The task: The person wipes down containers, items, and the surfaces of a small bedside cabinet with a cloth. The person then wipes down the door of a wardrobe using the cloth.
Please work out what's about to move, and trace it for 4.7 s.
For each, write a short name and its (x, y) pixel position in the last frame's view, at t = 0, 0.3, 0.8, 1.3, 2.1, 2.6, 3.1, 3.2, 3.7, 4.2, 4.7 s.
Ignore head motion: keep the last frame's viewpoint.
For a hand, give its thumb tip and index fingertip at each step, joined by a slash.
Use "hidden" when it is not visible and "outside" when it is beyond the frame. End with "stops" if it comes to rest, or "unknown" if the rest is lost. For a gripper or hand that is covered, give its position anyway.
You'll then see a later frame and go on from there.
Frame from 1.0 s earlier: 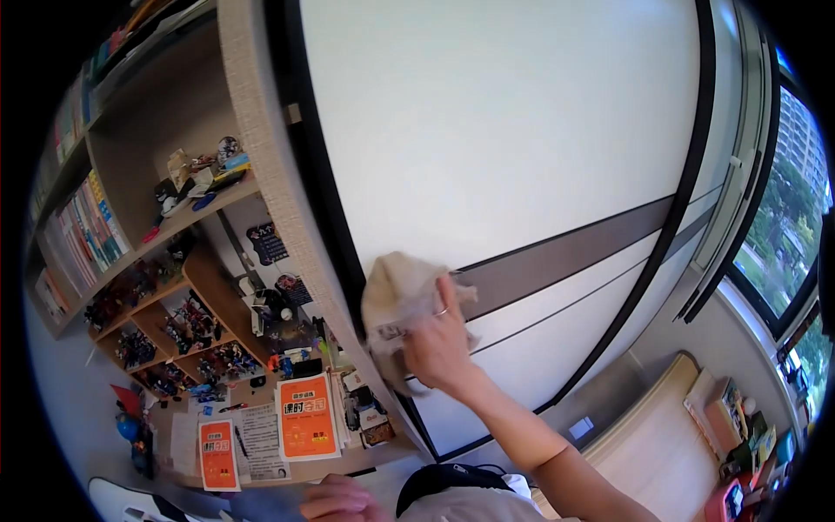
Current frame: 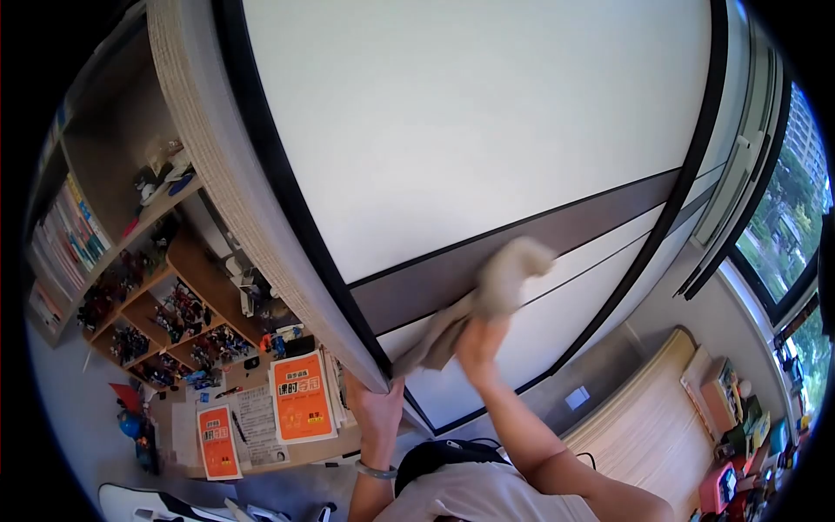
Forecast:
beige cleaning cloth: (489, 294) (497, 273) (507, 253) (525, 250) (589, 147) (598, 126) (585, 65) (478, 13) outside outside outside
right hand: (475, 306)/(485, 277) (453, 305)/(470, 271) (482, 265)/(500, 240) (498, 268)/(515, 236) (594, 116)/(614, 112) (601, 95)/(613, 100) (568, 30)/(584, 31) (431, 50)/(444, 21) outside unknown

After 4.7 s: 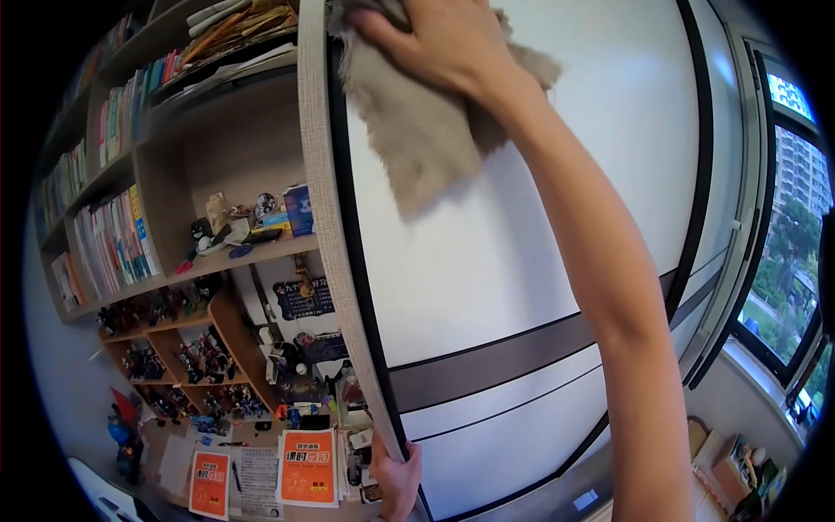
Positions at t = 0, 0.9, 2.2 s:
beige cleaning cloth: (424, 98) (423, 157) (611, 255)
right hand: (364, 38)/outside (371, 125)/(375, 62) (619, 222)/(636, 209)

